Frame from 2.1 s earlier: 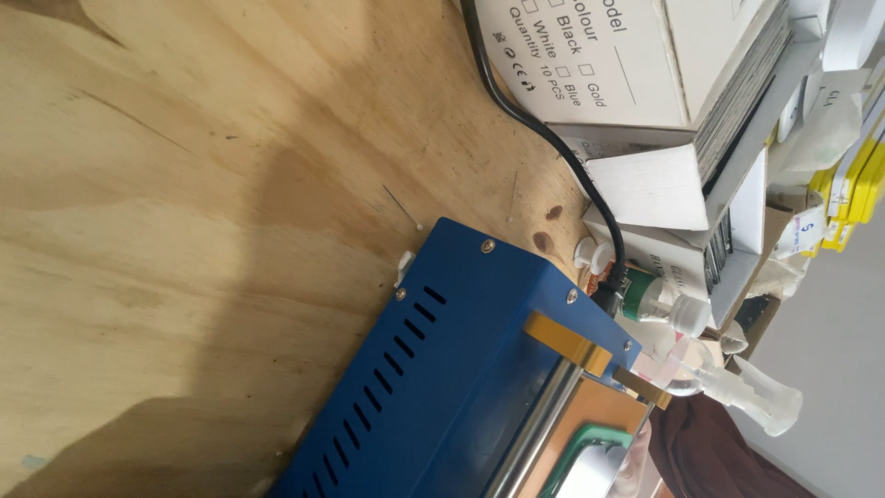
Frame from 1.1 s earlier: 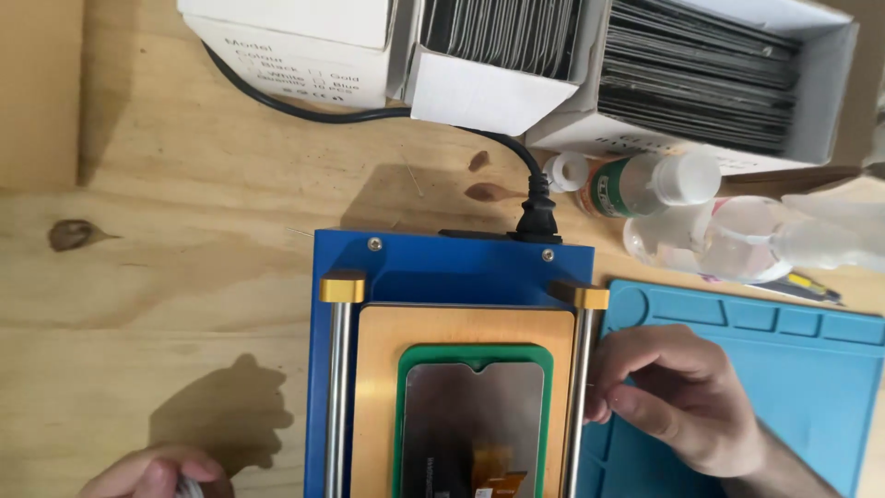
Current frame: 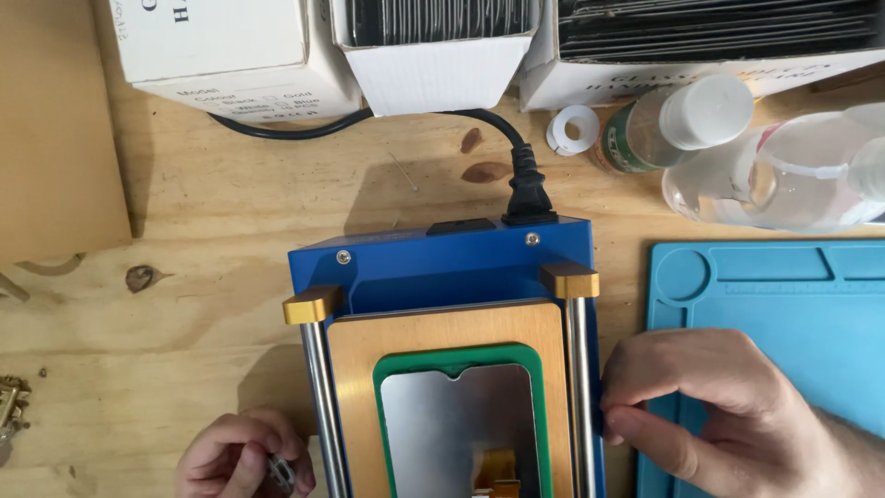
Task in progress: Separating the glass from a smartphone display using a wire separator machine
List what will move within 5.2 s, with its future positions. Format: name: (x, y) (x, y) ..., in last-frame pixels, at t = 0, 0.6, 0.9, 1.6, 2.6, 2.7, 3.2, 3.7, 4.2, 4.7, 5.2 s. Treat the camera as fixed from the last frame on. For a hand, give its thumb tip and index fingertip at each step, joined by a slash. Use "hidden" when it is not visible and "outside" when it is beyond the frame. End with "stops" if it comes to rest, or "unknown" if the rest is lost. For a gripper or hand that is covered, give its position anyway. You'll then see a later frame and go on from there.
small grey spool of cutting wire: (279, 473) (274, 477) (274, 479) (282, 472) (267, 440) (265, 440) (275, 457) (277, 458) (294, 467) (316, 456) (316, 458)
left hand: (254, 450)/(276, 451) (256, 447)/(279, 456) (256, 450)/(280, 455) (265, 442)/(291, 448) (299, 452)/(291, 418) (287, 452)/(291, 425) (285, 451)/(297, 435) (286, 435)/(311, 433) (303, 432)/(332, 445) (329, 408)/(358, 432) (334, 408)/(359, 433)
right hand: (614, 418)/(609, 423) (626, 419)/(613, 424) (632, 421)/(611, 426) (642, 429)/(621, 439) (655, 436)/(635, 442) (658, 435)/(639, 442) (666, 431)/(650, 439) (682, 419)/(666, 428) (736, 409)/(718, 411) (711, 366)/(707, 388) (708, 358)/(703, 376)

